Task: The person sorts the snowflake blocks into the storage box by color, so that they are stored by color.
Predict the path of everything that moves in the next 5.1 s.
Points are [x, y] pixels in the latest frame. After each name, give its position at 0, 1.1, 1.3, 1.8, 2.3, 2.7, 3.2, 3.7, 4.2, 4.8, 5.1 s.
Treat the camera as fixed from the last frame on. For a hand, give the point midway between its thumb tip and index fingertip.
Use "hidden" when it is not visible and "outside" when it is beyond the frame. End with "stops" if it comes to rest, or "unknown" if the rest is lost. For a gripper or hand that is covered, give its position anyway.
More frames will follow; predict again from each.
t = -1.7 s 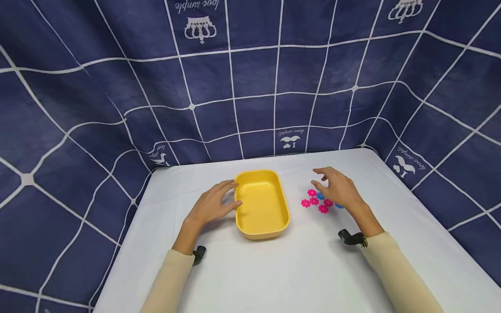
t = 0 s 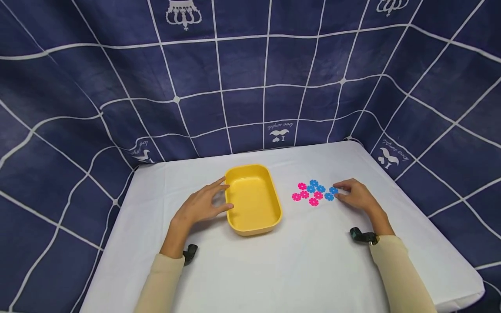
blue snowflake block: [333, 190] [333, 189] [333, 188] [335, 179] [333, 177] [323, 177] [303, 175] [286, 177] [273, 182] [261, 191] [255, 197]
right hand: [335, 193] [335, 192] [335, 191] [337, 182] [335, 179] [324, 179] [304, 178] [286, 179] [272, 184] [260, 194] [253, 199]

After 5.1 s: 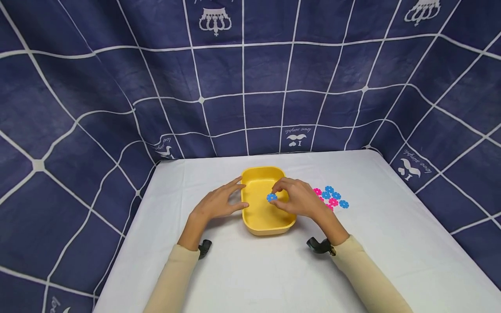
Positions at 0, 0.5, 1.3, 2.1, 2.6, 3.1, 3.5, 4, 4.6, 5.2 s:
blue snowflake block: [272, 198] [261, 206] [258, 209] [256, 217] [257, 221] stops
right hand: [270, 200] [259, 208] [256, 212] [253, 221] [254, 226] [255, 225] [255, 226] [253, 221] [255, 210] [261, 203]

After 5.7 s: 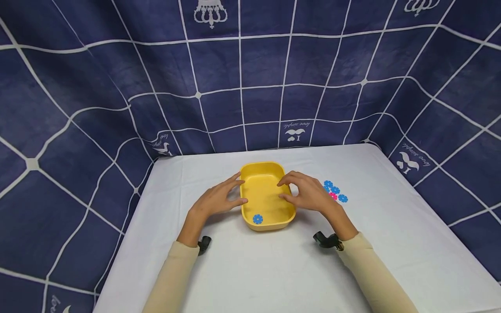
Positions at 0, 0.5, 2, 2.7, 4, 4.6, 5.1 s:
right hand: [277, 193] [294, 189] [337, 185] [343, 186] [344, 198] stops

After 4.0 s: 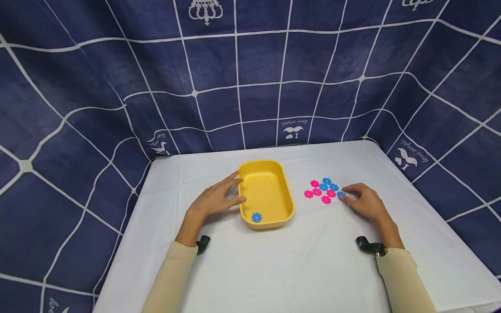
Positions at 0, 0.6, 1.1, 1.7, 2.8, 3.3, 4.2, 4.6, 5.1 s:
blue snowflake block: [341, 195] [341, 194] [341, 194] [342, 192] [339, 185] [338, 184] [322, 183] [311, 184] [300, 187]
right hand: [342, 195] [342, 198] [343, 197] [344, 195] [339, 188] [338, 187] [323, 186] [311, 186] [298, 188]

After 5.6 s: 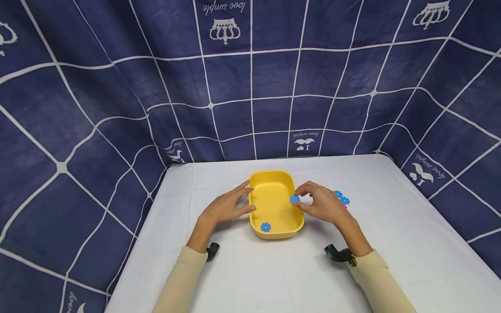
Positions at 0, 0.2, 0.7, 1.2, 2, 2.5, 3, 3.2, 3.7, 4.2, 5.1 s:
blue snowflake block: [295, 199] [290, 201] [280, 203] [272, 205] [265, 207] [263, 209] [262, 210] [263, 212] stops
right hand: [293, 202] [288, 204] [278, 207] [270, 208] [263, 210] [261, 212] [260, 214] [260, 215] [258, 217] [260, 218] [260, 211]

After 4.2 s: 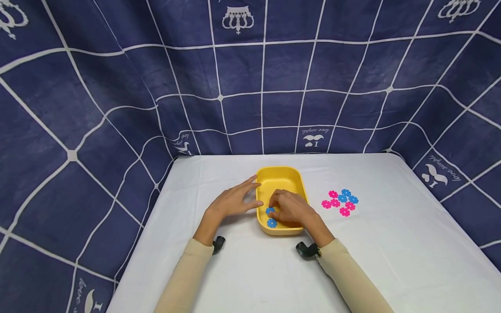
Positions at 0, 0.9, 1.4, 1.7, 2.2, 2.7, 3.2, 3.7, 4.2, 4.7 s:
right hand: [267, 215] [267, 207] [268, 200] [270, 199] [283, 197] [302, 194] [322, 192] [339, 193] [356, 195] [358, 194]

